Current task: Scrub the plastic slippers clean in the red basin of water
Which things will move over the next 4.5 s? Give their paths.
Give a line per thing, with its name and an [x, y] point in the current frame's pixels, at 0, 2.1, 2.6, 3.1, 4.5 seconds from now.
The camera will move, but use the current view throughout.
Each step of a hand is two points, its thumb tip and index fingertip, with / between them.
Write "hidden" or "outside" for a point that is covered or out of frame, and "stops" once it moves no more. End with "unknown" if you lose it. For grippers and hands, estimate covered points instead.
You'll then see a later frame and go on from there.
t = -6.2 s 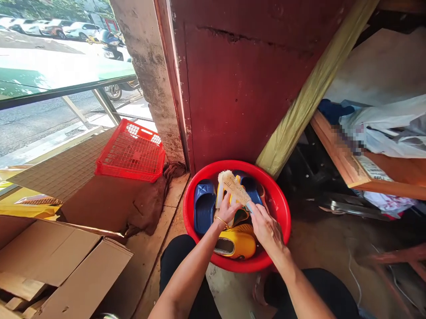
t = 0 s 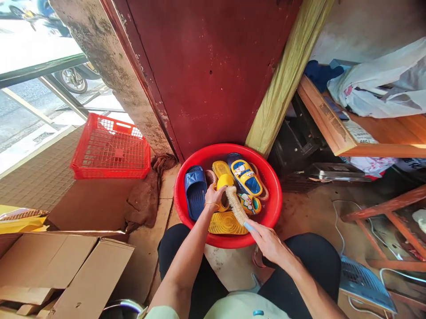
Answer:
scrub brush with light blue handle: [240, 213] [235, 215] [235, 214] [231, 208] [244, 216]
plain yellow slipper: [224, 189] hidden hidden [219, 193] [216, 176]
right hand: [251, 232]/[243, 221] [240, 221]/[232, 215] [244, 222]/[233, 215] [232, 211]/[225, 203] [256, 228]/[249, 217]

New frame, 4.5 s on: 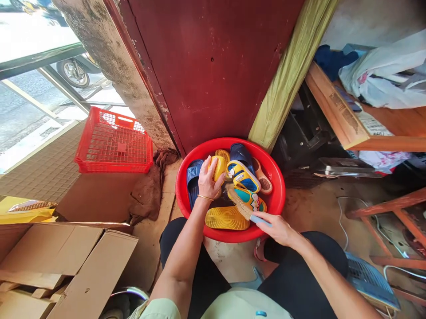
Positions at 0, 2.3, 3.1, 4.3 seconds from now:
scrub brush with light blue handle: [246, 211] [248, 164] [242, 195] [252, 172]
plain yellow slipper: [218, 170] [235, 187] [219, 176] [225, 173]
left hand: [226, 174]/[218, 160] [240, 197]/[234, 175] [220, 183]/[220, 175] [225, 179]/[214, 171]
right hand: [258, 223]/[251, 212] [244, 184]/[243, 175] [255, 210]/[246, 196] [247, 192]/[245, 193]

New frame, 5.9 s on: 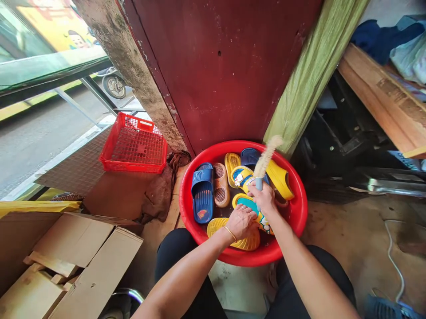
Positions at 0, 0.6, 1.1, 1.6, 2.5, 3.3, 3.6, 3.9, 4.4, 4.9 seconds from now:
scrub brush with light blue handle: [264, 164] [311, 158] [272, 185] [242, 205] [248, 199] [254, 207] [255, 204] [255, 203] [258, 205] [251, 217]
yellow slipper with blue insole: [245, 179] [270, 176] [274, 184] [277, 190] stops
yellow cartoon slipper with teal insole: [252, 210] [242, 214] [242, 213] [221, 198] [225, 206] [214, 196] [214, 196] [219, 204] [219, 190] [238, 195]
left hand: [259, 226]/[254, 223] [245, 212]/[235, 223] [248, 208]/[244, 214] [236, 195]/[237, 194] [232, 204]/[229, 206] [224, 194]/[221, 201] [225, 195]/[225, 199] [219, 198]/[213, 193] [222, 191]/[221, 190] [239, 200]/[236, 197]
right hand: [249, 184]/[250, 185] [279, 175]/[281, 169] unknown

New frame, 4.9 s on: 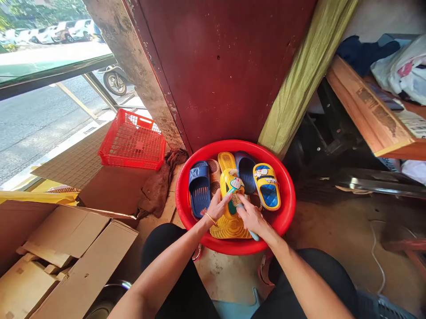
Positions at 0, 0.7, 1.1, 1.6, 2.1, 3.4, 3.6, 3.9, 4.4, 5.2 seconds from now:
scrub brush with light blue handle: [242, 211] [243, 211] [234, 227] [233, 221] [235, 212] [253, 225] [254, 225] [264, 216] [263, 216] [247, 214]
yellow cartoon slipper with teal insole: [231, 189] [233, 191] [222, 188] [224, 190] [226, 192] [260, 176] [258, 180] stops
yellow cartoon slipper with teal insole: [231, 228] [231, 228] [231, 228] [231, 228] [231, 228] [231, 228] [231, 228] [239, 226] [236, 216] [220, 204]
left hand: [232, 194]/[229, 192] [229, 191]/[229, 193] [219, 185]/[220, 189] unknown
right hand: [239, 207]/[236, 194] [238, 207]/[235, 195] [238, 231]/[229, 216] [234, 224]/[228, 211] [235, 213]/[229, 203] [262, 239]/[253, 234] [264, 239]/[256, 235] [269, 225]/[258, 215] [270, 222]/[259, 211] [256, 225]/[244, 210]

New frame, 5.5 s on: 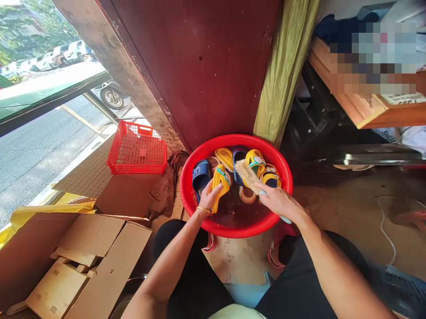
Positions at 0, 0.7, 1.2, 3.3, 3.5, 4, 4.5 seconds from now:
scrub brush with light blue handle: [258, 187] [237, 205] [239, 205] [225, 190] [260, 165] [276, 168] [249, 184]
yellow cartoon slipper with teal insole: [220, 186] [224, 184] [224, 190] hidden [228, 186] [266, 168] [267, 158]
pinkish-brown slipper: [248, 194] [248, 194] [248, 194] [248, 194] [248, 194] [248, 194] [238, 188]
left hand: [222, 185]/[219, 181] [216, 176]/[229, 180] [218, 180]/[221, 184] unknown
right hand: [262, 194]/[254, 182] [234, 199]/[227, 188] [239, 205]/[231, 193] [237, 204]/[229, 191] [260, 180]/[260, 166] [278, 179]/[275, 165] [256, 197]/[247, 185]

